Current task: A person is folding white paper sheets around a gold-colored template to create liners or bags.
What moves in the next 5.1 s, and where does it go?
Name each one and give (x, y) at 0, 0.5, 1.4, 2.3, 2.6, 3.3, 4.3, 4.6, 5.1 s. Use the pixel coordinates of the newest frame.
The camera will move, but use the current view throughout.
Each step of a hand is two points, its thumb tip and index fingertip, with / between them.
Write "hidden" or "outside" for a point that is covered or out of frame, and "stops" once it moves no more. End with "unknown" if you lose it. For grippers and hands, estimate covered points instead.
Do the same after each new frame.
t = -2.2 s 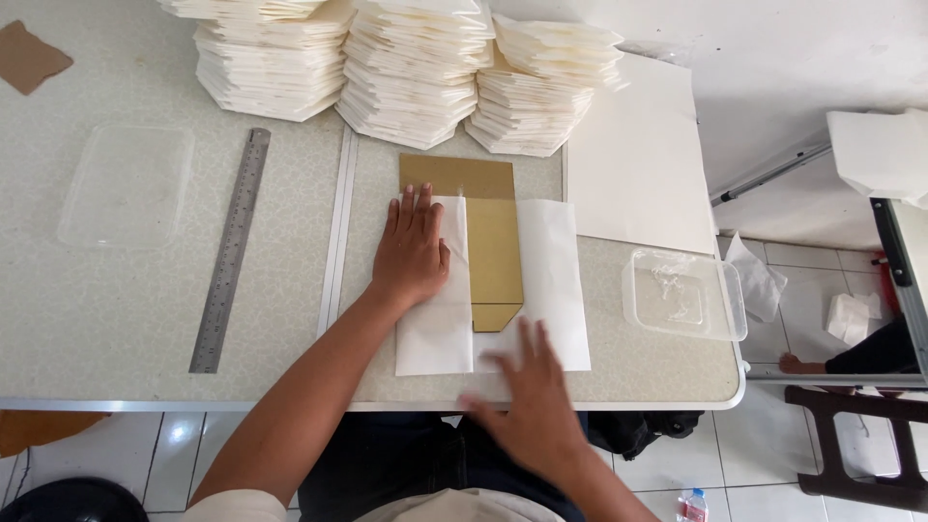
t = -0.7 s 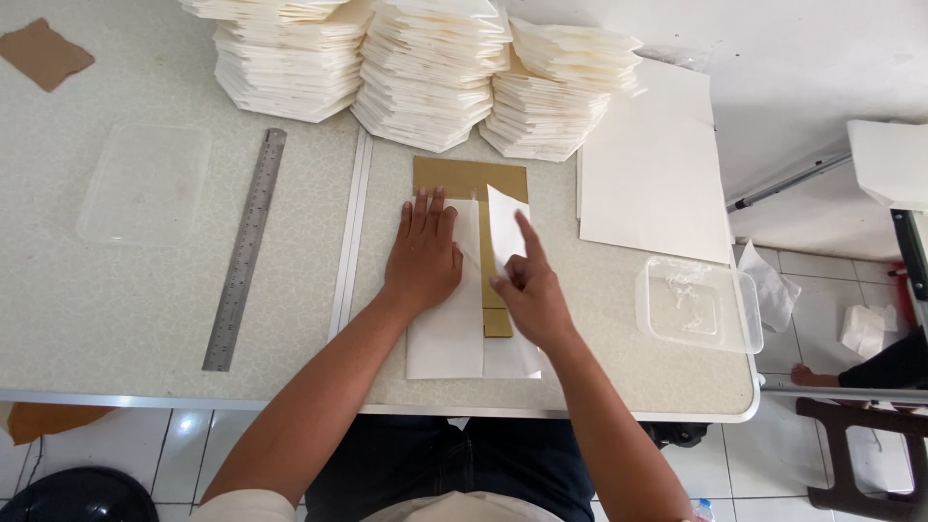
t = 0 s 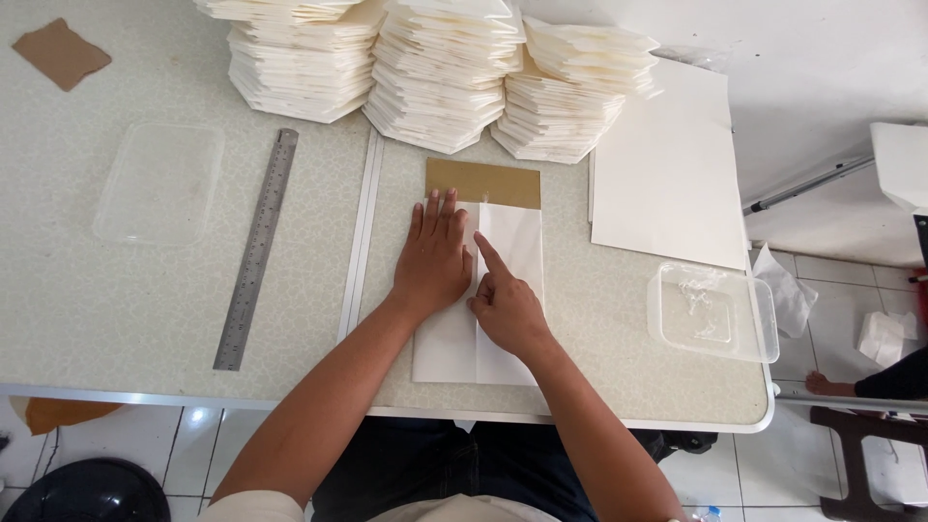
white paper sheet: (478, 294) (480, 293) (480, 292) (480, 292) (481, 292) (478, 287) (471, 273) (470, 272) (469, 265)
gold cardboard template: (483, 184) (483, 184) (483, 184) (483, 184) (483, 184) (483, 184) (475, 169) stops
left hand: (463, 247)/(464, 219) (497, 270)/(467, 219) (495, 297)/(481, 212) (472, 251)/(482, 222) (481, 266)/(484, 221) (469, 255)/(465, 203) (453, 229)/(447, 186) (471, 257)/(476, 239) (479, 280)/(474, 283)
right hand: (477, 304)/(478, 239) (491, 307)/(520, 232) (486, 193)/(557, 141) (467, 356)/(530, 276) (474, 290)/(538, 217) (511, 247)/(548, 185) (503, 331)/(477, 294) (507, 307)/(495, 252) (509, 286)/(502, 214)

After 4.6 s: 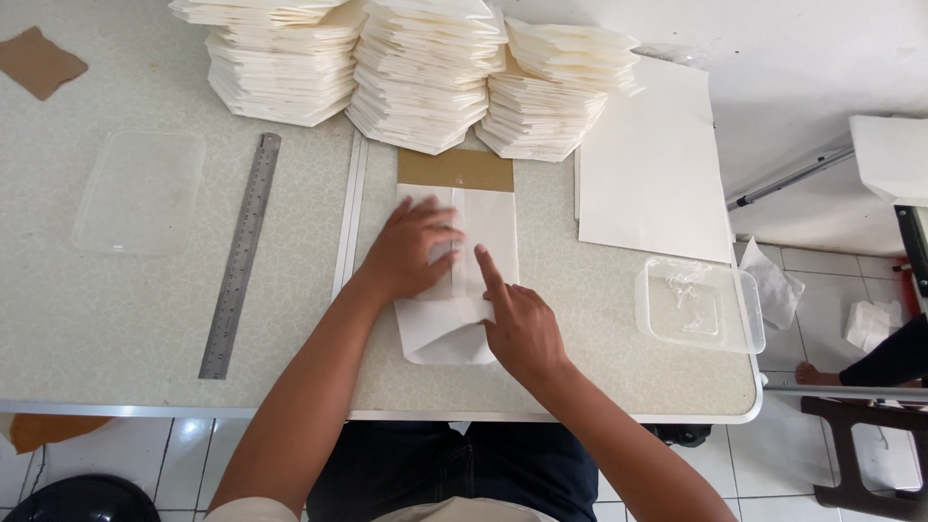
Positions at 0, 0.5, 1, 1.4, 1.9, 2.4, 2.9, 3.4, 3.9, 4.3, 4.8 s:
left hand: (458, 258)/(462, 240) (466, 281)/(461, 283) (463, 249)/(458, 258) (460, 245)/(457, 255) (458, 239)/(455, 243) (456, 234)/(452, 237) (455, 236)/(453, 240) (453, 232)/(444, 233) (460, 235)/(437, 211) (462, 238)/(435, 202) (469, 243)/(455, 244)
right hand: (494, 306)/(480, 252) (496, 285)/(486, 214) (475, 281)/(492, 211) (468, 330)/(472, 277) (466, 326)/(462, 270) (472, 319)/(466, 258) (485, 314)/(480, 254) (464, 303)/(476, 253) (469, 290)/(483, 242) (506, 315)/(512, 264) (493, 276)/(526, 214)

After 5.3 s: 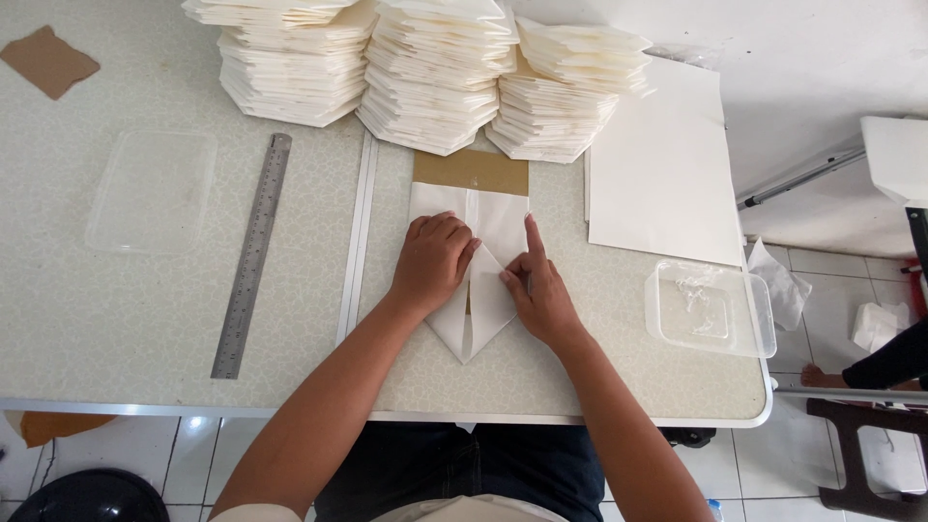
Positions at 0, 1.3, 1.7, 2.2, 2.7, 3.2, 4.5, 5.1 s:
left hand: (477, 241)/(471, 244) (463, 248)/(438, 230) (465, 249)/(449, 231) (478, 247)/(449, 215) (476, 250)/(446, 213) (474, 250)/(446, 212) (429, 269)/(430, 211) (448, 272)/(455, 223)
right hand: (505, 275)/(529, 219) (469, 236)/(505, 187) (475, 230)/(511, 184) (476, 290)/(501, 243) (463, 361)/(505, 289) (411, 294)/(478, 212) (487, 294)/(518, 249) (491, 292)/(515, 248)

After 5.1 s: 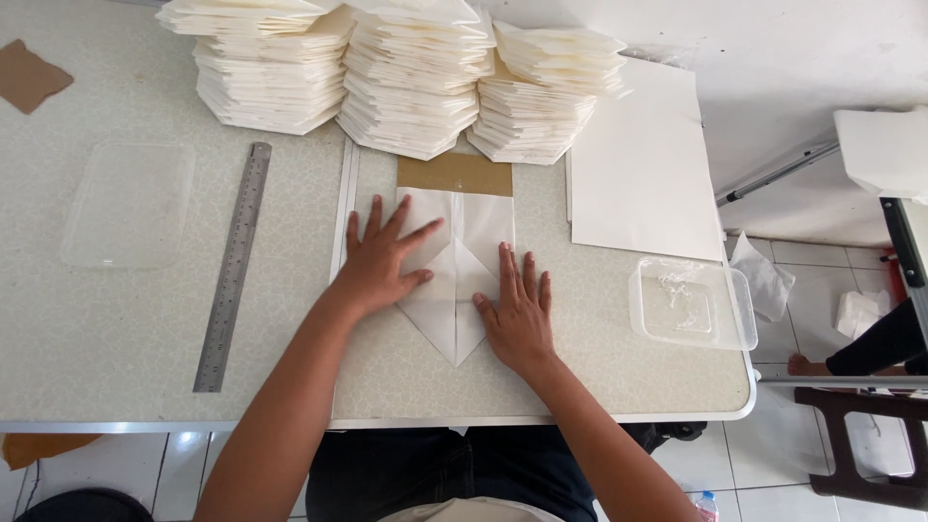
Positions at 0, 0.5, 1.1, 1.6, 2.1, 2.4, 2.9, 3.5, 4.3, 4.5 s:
left hand: (433, 276)/(439, 226) (443, 273)/(443, 237) (422, 276)/(422, 272) (423, 276)/(427, 276) (434, 280)/(433, 282) (453, 297)/(431, 284) (450, 297)/(435, 274) stops
right hand: (478, 294)/(500, 249) (475, 291)/(473, 253) (483, 278)/(483, 223) (485, 275)/(473, 250) (488, 294)/(475, 251) (458, 300)/(467, 245) (467, 332)/(459, 301) (471, 338)/(458, 311) (472, 331)/(459, 305) (468, 336)/(457, 314)

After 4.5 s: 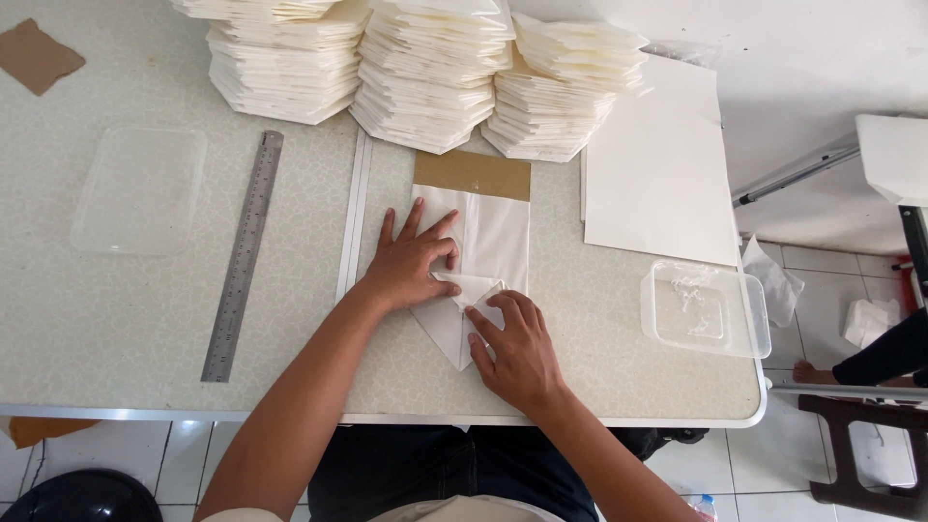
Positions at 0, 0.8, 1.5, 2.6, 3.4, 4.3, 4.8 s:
left hand: (458, 292)/(447, 275) (466, 290)/(455, 284) (482, 281)/(468, 283) (467, 368)/(462, 332) (461, 352)/(469, 318) (466, 319)/(460, 321) (468, 316)/(461, 319)
right hand: (477, 334)/(467, 311) (490, 351)/(491, 290) (496, 333)/(520, 319) (484, 345)/(462, 330) (490, 344)/(475, 308) (481, 317)/(477, 275) (483, 310)/(475, 273)

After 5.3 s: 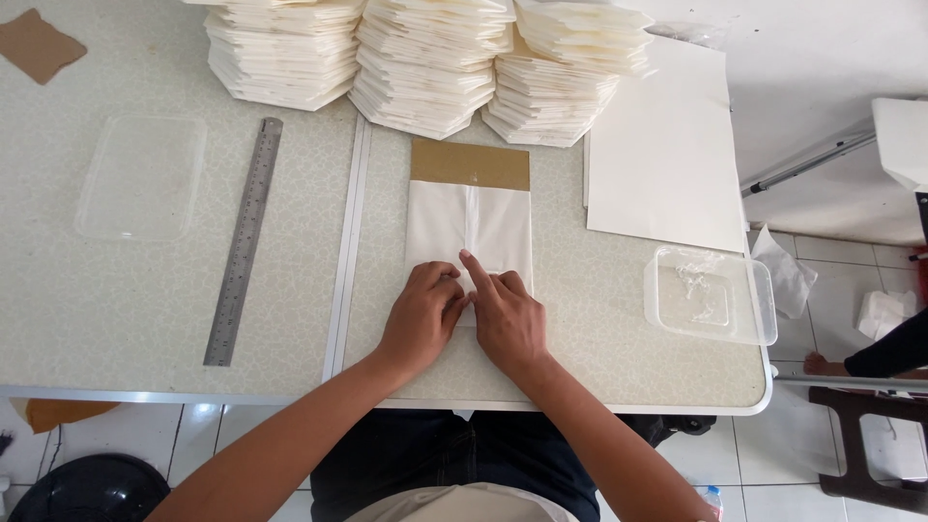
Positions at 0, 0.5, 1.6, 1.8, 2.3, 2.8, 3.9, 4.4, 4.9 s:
white paper sheet: (470, 255) (467, 255) (469, 256) (469, 256) (469, 257) (468, 257) (502, 194) (470, 208) (453, 201)
gold cardboard template: (471, 164) (471, 164) (471, 164) (471, 164) (471, 164) (471, 164) (567, 102) (587, 206) (569, 211)
left hand: (467, 299)/(459, 306) (460, 295)/(453, 287) (446, 323)/(449, 287) (440, 323)/(444, 288) (441, 332)/(442, 319) (484, 328)/(493, 277) (455, 272)/(406, 198) (389, 216)/(397, 222) (363, 196)/(370, 211)
right hand: (478, 291)/(463, 254) (474, 286)/(489, 232) (501, 323)/(490, 258) (507, 325)/(497, 258) (501, 318)/(496, 254) (486, 321)/(506, 225) (588, 123)/(604, 127) (581, 226)/(633, 191) (564, 226)/(626, 192)

